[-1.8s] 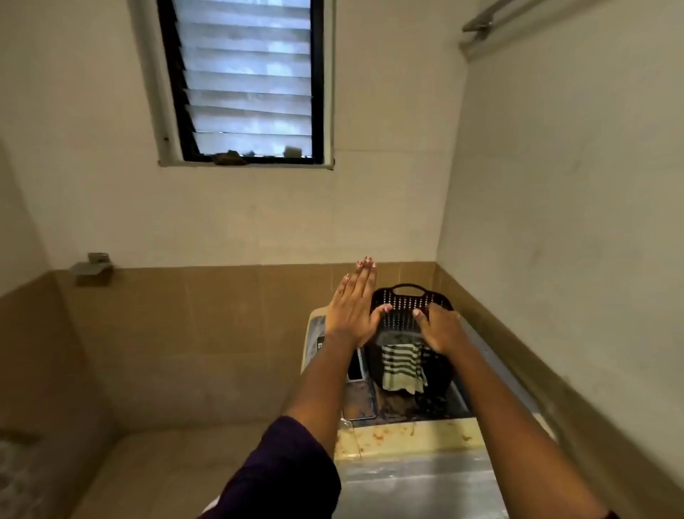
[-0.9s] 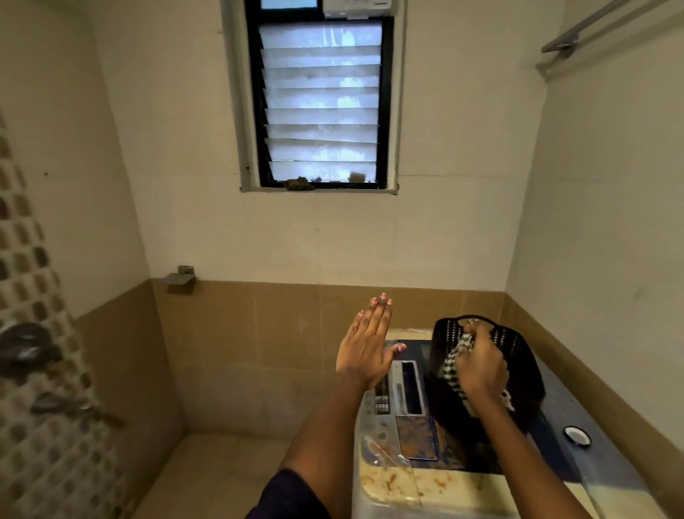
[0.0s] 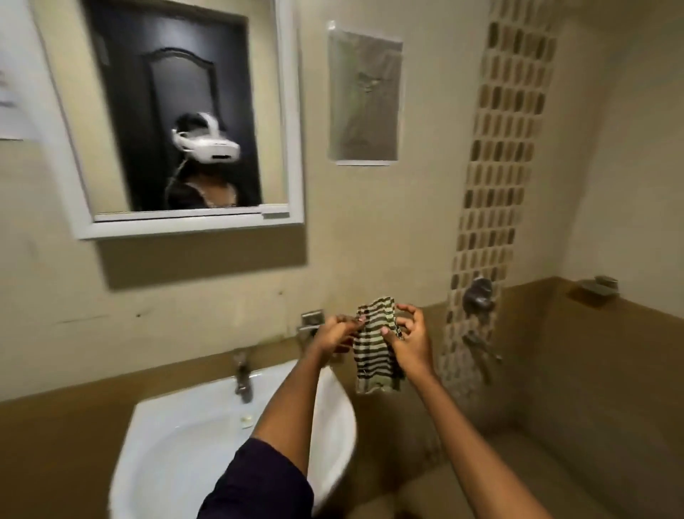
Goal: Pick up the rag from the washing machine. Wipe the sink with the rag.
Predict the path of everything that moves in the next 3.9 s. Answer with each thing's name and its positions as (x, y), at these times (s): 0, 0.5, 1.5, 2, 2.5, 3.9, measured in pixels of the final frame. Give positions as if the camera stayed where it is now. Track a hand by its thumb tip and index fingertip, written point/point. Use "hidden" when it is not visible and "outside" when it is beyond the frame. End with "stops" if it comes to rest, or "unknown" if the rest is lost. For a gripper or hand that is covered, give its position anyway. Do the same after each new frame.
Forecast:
green and black checked rag: (376, 346) (299, 398) (313, 388) (278, 399) (237, 413) (146, 456)
left hand: (366, 324)/(362, 327) (283, 375)/(281, 360) (248, 398)/(257, 396) (163, 423)/(172, 406) (131, 458)/(131, 439) (110, 459)/(115, 462)
right hand: (382, 334)/(395, 309) (302, 383)/(315, 366) (316, 377)/(326, 380) unknown

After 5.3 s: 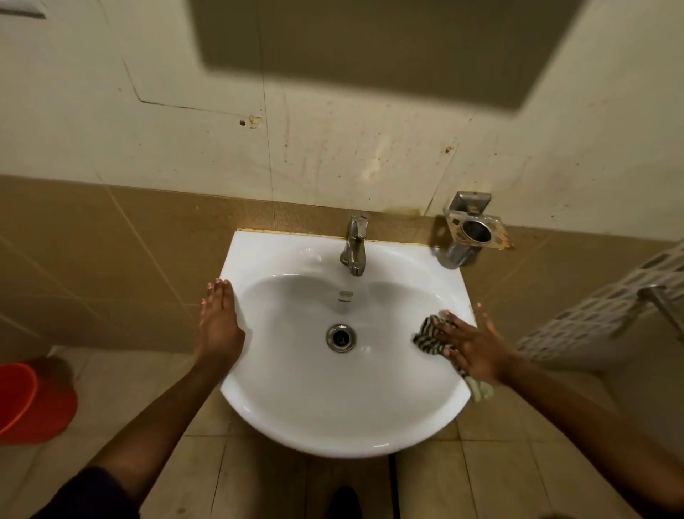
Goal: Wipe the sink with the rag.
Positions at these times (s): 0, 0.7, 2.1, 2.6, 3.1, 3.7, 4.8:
green and black checked rag: (440, 342) (365, 406) (305, 321) (290, 339) (384, 355) (305, 296) (408, 335)
left hand: (222, 321)/(220, 282) (224, 319)/(221, 282) (246, 301)/(223, 277) stops
right hand: (446, 341)/(447, 341) (374, 414)/(359, 398) (296, 312)/(305, 323) (287, 340)/(295, 316) (399, 358)/(376, 337) (321, 296)/(311, 297) (421, 368)/(407, 332)

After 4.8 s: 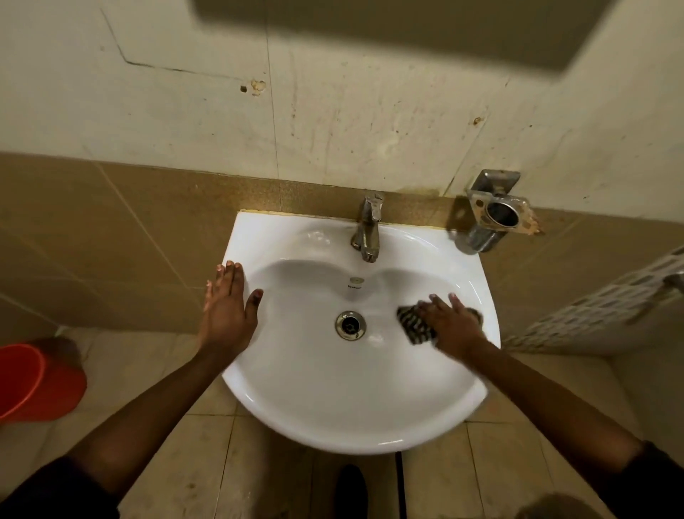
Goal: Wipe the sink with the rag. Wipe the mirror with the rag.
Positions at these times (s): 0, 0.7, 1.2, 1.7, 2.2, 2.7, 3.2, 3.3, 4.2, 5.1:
green and black checked rag: (421, 323) (398, 413) (422, 226) outside hidden hidden hidden hidden hidden hidden
left hand: (255, 289)/(234, 263) (258, 290)/(237, 269) (359, 280)/(346, 239) outside unknown
right hand: (435, 358)/(420, 320) (409, 407)/(387, 407) (456, 267)/(471, 263) outside unknown

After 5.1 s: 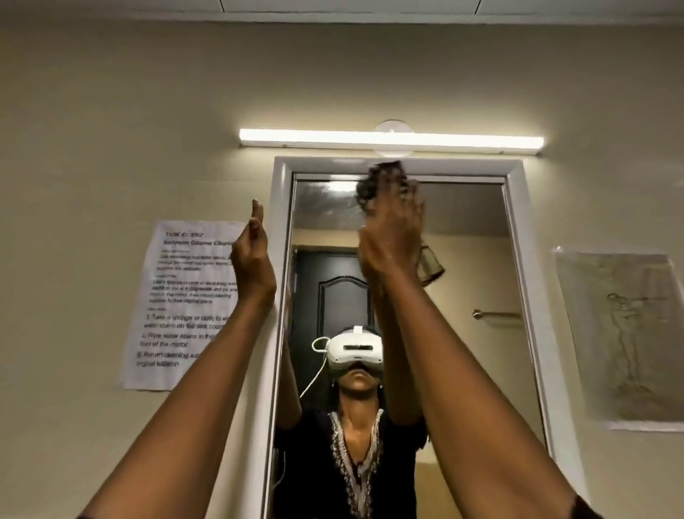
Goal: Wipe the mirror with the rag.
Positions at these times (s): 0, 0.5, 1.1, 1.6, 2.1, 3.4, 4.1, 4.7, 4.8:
green and black checked rag: (387, 209) (293, 452) outside (478, 418) (505, 282) (484, 455) outside (569, 508) (562, 473)
left hand: (256, 219)/(259, 203) (284, 229)/(269, 204) (270, 247)/(268, 203) (288, 244)/(288, 209) (302, 236)/(291, 205) (312, 236)/(301, 210) (278, 273)/(287, 234) (311, 237)/(300, 217) (315, 236)/(304, 217)
right hand: (377, 208)/(392, 168) (273, 482)/(246, 455) outside/(240, 510) (446, 423)/(452, 411) (490, 277)/(501, 254) (484, 474)/(456, 417) outside outside/(564, 484) (568, 484)/(543, 434)

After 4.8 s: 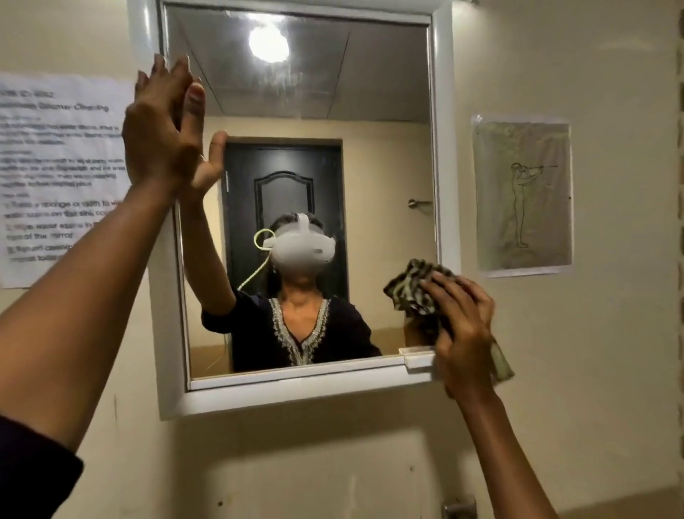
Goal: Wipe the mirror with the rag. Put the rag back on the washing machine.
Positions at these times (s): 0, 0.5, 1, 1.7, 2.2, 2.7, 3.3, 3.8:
green and black checked rag: (444, 305) (444, 373) (251, 403) (465, 483) outside hidden hidden hidden
left hand: (196, 82)/(182, 59) (184, 88)/(169, 62) (177, 167)/(146, 125) (450, 419)/(456, 414) outside unknown
right hand: (446, 312)/(435, 279) (442, 374)/(450, 344) (252, 437)/(238, 392) (469, 426)/(454, 382) outside unknown

